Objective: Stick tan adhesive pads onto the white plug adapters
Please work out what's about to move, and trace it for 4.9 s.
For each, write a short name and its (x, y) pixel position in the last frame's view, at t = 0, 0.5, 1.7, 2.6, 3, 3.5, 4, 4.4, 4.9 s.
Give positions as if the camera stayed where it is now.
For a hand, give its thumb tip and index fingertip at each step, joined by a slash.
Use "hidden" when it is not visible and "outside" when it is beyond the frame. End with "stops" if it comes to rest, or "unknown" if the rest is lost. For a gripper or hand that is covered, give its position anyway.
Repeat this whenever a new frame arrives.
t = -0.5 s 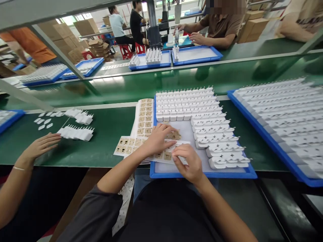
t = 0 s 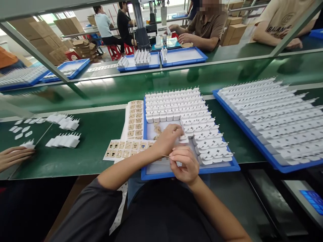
white plug adapter: (183, 139) (161, 145) (162, 149) (159, 150) (159, 151) (158, 151) (157, 150) (158, 152) (154, 149)
tan adhesive pad: (166, 157) (163, 162) (168, 161) (161, 151) (160, 151) (160, 152) (160, 155) (160, 156) (154, 149)
left hand: (185, 143)/(182, 137) (158, 147)/(158, 139) (164, 157)/(160, 142) (162, 156)/(160, 145) (162, 156)/(160, 146) (161, 156)/(159, 147) (160, 156)/(158, 152) (161, 158)/(156, 154) (159, 156)/(152, 147)
right hand: (172, 157)/(171, 158) (166, 156)/(167, 157) (169, 155)/(170, 154) (166, 146)/(166, 147) (165, 147)/(165, 147) (162, 146)/(164, 144) (161, 149)/(161, 148) (165, 149)/(162, 149) (175, 142)/(174, 139)

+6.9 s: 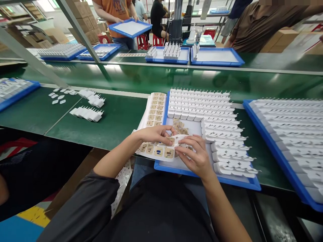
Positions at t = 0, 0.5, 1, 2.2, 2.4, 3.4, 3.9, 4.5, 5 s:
white sheet of tan adhesive pads: (160, 150) (163, 143) (159, 139) stops
white plug adapter: (208, 138) (208, 138) (215, 138) (186, 150) (185, 150) (185, 149) (186, 147) (183, 147) (180, 147)
tan adhesive pad: (172, 141) (185, 157) (183, 162) (186, 154) (184, 153) (182, 153) (182, 150) (180, 150) (178, 152)
left hand: (174, 146)/(175, 138) (174, 142)/(174, 135) (206, 141)/(212, 133) (182, 158)/(186, 146) (181, 158)/(187, 147) (182, 157)/(187, 146) (182, 155)/(184, 145) (181, 154)/(180, 146) (181, 155)/(180, 148)
right hand: (179, 150)/(174, 150) (192, 158)/(191, 158) (189, 162)/(190, 163) (193, 152)/(194, 151) (190, 152)/(191, 151) (187, 151)/(188, 151) (192, 145)/(192, 143) (181, 148)/(181, 143) (182, 148)/(180, 147)

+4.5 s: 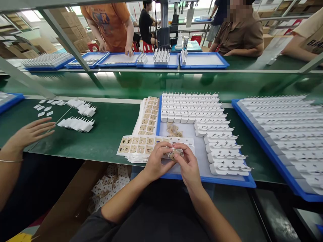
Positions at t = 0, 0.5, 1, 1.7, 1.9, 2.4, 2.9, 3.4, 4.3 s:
white sheet of tan adhesive pads: (153, 145) (153, 145) (153, 145) (153, 145) (153, 145) (153, 145) (153, 145) (149, 147) (147, 157)
white plug adapter: (175, 153) (172, 153) (170, 154) (171, 155) (171, 155) (170, 156) (136, 139) (83, 126) hidden
tan adhesive pad: (175, 155) (173, 157) (172, 155) (173, 158) (173, 158) (173, 158) (141, 140) hidden hidden
left hand: (176, 158)/(173, 151) (176, 159)/(174, 153) (176, 161)/(172, 151) (176, 160)/(175, 154) (176, 161)/(176, 154) (175, 162)/(174, 153) (146, 140)/(141, 130) (92, 129)/(85, 125) (166, 142)/(166, 138)
right hand: (175, 153)/(175, 148) (176, 152)/(175, 151) (179, 158)/(176, 159) (176, 152)/(175, 151) (176, 152)/(175, 152) (177, 157)/(174, 157) (183, 134)/(183, 124) (178, 141)/(176, 135) (175, 143)/(169, 139)

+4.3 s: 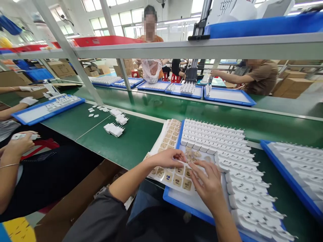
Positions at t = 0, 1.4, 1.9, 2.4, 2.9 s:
white sheet of tan adhesive pads: (171, 175) (174, 171) (170, 166) stops
white plug adapter: (184, 142) (184, 142) (185, 136) (192, 171) (190, 175)
tan adhesive pad: (188, 165) (193, 174) (195, 171) (194, 189) (193, 188)
left hand: (184, 167)/(185, 163) (184, 152)/(187, 146) (185, 145)/(187, 139) (189, 172)/(187, 164) (194, 185)/(187, 170)
right hand: (194, 171)/(189, 165) (201, 175)/(197, 174) (201, 175)/(199, 174) (200, 186)/(199, 186) (197, 184)/(197, 187)

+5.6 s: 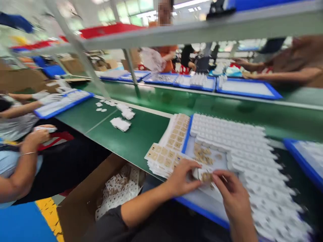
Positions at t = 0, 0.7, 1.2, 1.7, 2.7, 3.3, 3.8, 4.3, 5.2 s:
white sheet of tan adhesive pads: (176, 163) (176, 163) (176, 163) (176, 163) (176, 163) (176, 163) (183, 169) (181, 170) (180, 177)
white plug adapter: (201, 175) (199, 175) (199, 174) (199, 175) (200, 175) (199, 177) (157, 145) (128, 128) hidden
tan adhesive pad: (207, 177) (203, 177) (203, 177) (201, 177) (201, 181) (199, 180) (154, 147) hidden hidden
left hand: (205, 189)/(202, 170) (203, 184)/(202, 170) (203, 184)/(201, 170) (203, 184)/(202, 171) (201, 182)/(201, 180) (201, 185)/(198, 175) (159, 145)/(158, 137) (134, 130)/(126, 128) (190, 167)/(192, 162)
right hand: (213, 177)/(214, 177) (210, 175)/(209, 175) (210, 175)/(209, 175) (206, 175)/(208, 176) (205, 176)/(205, 175) (205, 182)/(203, 182) (214, 168)/(212, 158) (207, 172)/(204, 166) (194, 171)/(189, 167)

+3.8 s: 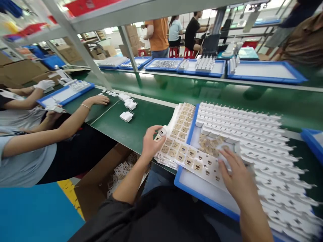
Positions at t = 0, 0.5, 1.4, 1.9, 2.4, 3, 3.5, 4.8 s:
white sheet of tan adhesive pads: (188, 159) (185, 159) (185, 168) (190, 160) (194, 158) stops
white plug adapter: (161, 135) (131, 119) hidden hidden hidden hidden hidden hidden
white plug adapter: (205, 130) (205, 130) (205, 130) (205, 130) (206, 130) (206, 166) (204, 173) (205, 174)
tan adhesive pad: hidden hidden (198, 157) (217, 168) (213, 168) (210, 182) (211, 176) (207, 175)
left hand: (163, 136)/(162, 128) (137, 120)/(129, 119) (196, 159)/(198, 153) (191, 150)/(193, 147) (204, 133)/(209, 129) (204, 175)/(206, 160) (207, 184)/(209, 167) (207, 184)/(208, 170)
right hand: (222, 159)/(219, 149) (213, 163)/(210, 156) (200, 162)/(195, 158) (225, 169)/(223, 168) (222, 171)/(222, 171) (216, 179)/(217, 181) (219, 174)/(221, 176) (216, 168)/(219, 168)

